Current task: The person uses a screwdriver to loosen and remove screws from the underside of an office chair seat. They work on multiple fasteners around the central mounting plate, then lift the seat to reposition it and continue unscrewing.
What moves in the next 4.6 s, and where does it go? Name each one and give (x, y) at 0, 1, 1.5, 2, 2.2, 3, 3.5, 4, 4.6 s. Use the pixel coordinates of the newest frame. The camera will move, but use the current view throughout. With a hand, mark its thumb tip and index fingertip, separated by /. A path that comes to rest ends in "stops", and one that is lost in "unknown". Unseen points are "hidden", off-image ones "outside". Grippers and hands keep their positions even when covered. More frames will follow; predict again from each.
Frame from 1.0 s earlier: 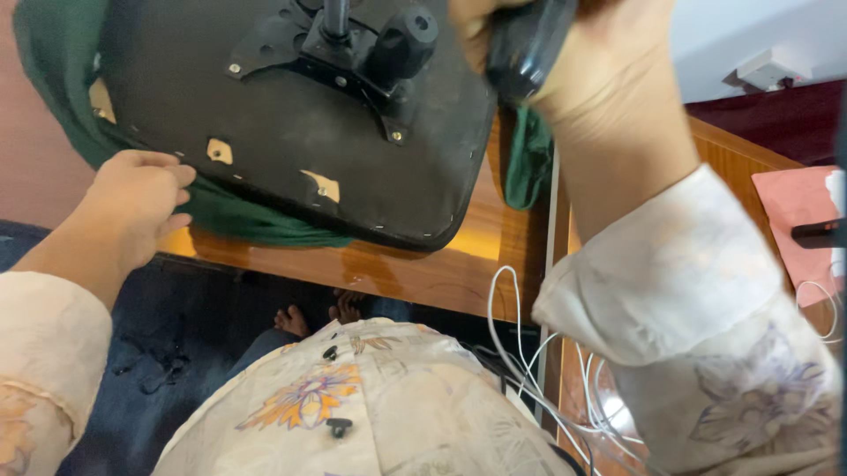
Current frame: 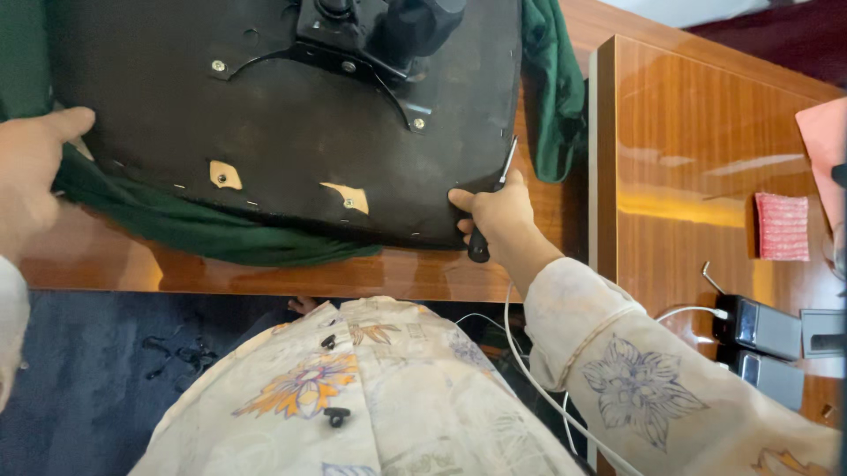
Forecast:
black office chair: (304, 79) (298, 61) (302, 60) (278, 53) (267, 59) (248, 59) (204, 84) stops
black-handled screwdriver: (492, 204) (493, 163) (506, 148) (499, 136) (492, 132) (472, 103) (330, 151) (306, 163) (298, 169)
dark green cloth: (99, 192) (107, 187) (126, 185) (126, 222) (126, 243) (127, 269) outside stops
left hand: (78, 114)/(82, 139) (95, 113)/(100, 139) (100, 115)/(105, 146) (93, 154)/(95, 179) (93, 183)/(95, 203) (104, 217)/(89, 236) (311, 141)/(316, 152) (282, 143)/(294, 146) (284, 147)/(292, 147)
right hand: (452, 196)/(482, 183) (452, 163)/(485, 140) (463, 150)/(493, 120) (458, 145)/(484, 123) (451, 142)/(477, 116) (450, 138)/(472, 90) (331, 189)/(336, 143) (305, 200)/(306, 159) (305, 205)/(299, 172)

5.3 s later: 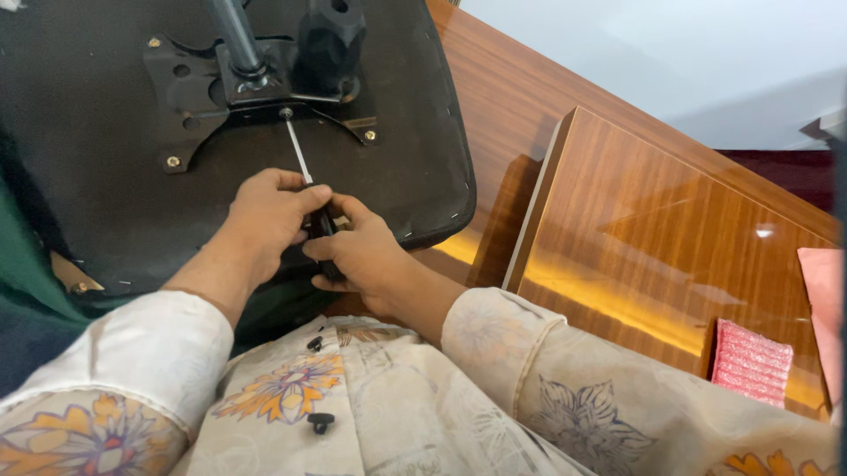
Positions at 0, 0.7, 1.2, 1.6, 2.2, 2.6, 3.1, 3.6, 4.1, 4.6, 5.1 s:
black-handled screwdriver: (314, 197) (321, 190) (325, 181) (327, 181) (329, 167) (324, 167) (323, 161) (315, 158) (320, 156) (324, 157) (330, 170)
left hand: (318, 191)/(309, 185) (331, 182)/(335, 197) (335, 170)/(339, 188) (324, 160)/(333, 177) (321, 149)/(329, 168) (320, 143)/(331, 165) (314, 143)/(326, 157) (307, 137)/(322, 152) (314, 140)/(330, 152) (327, 148)/(328, 152) (335, 162)/(334, 169)
right hand: (309, 250)/(317, 203) (325, 221)/(331, 212) (329, 202)/(332, 198) (326, 191)/(332, 190) (319, 193)/(342, 164) (320, 194)/(334, 155) (322, 196)/(322, 163) (311, 194)/(316, 166) (317, 179)/(324, 156) (328, 181)/(339, 156) (337, 198)/(348, 174)

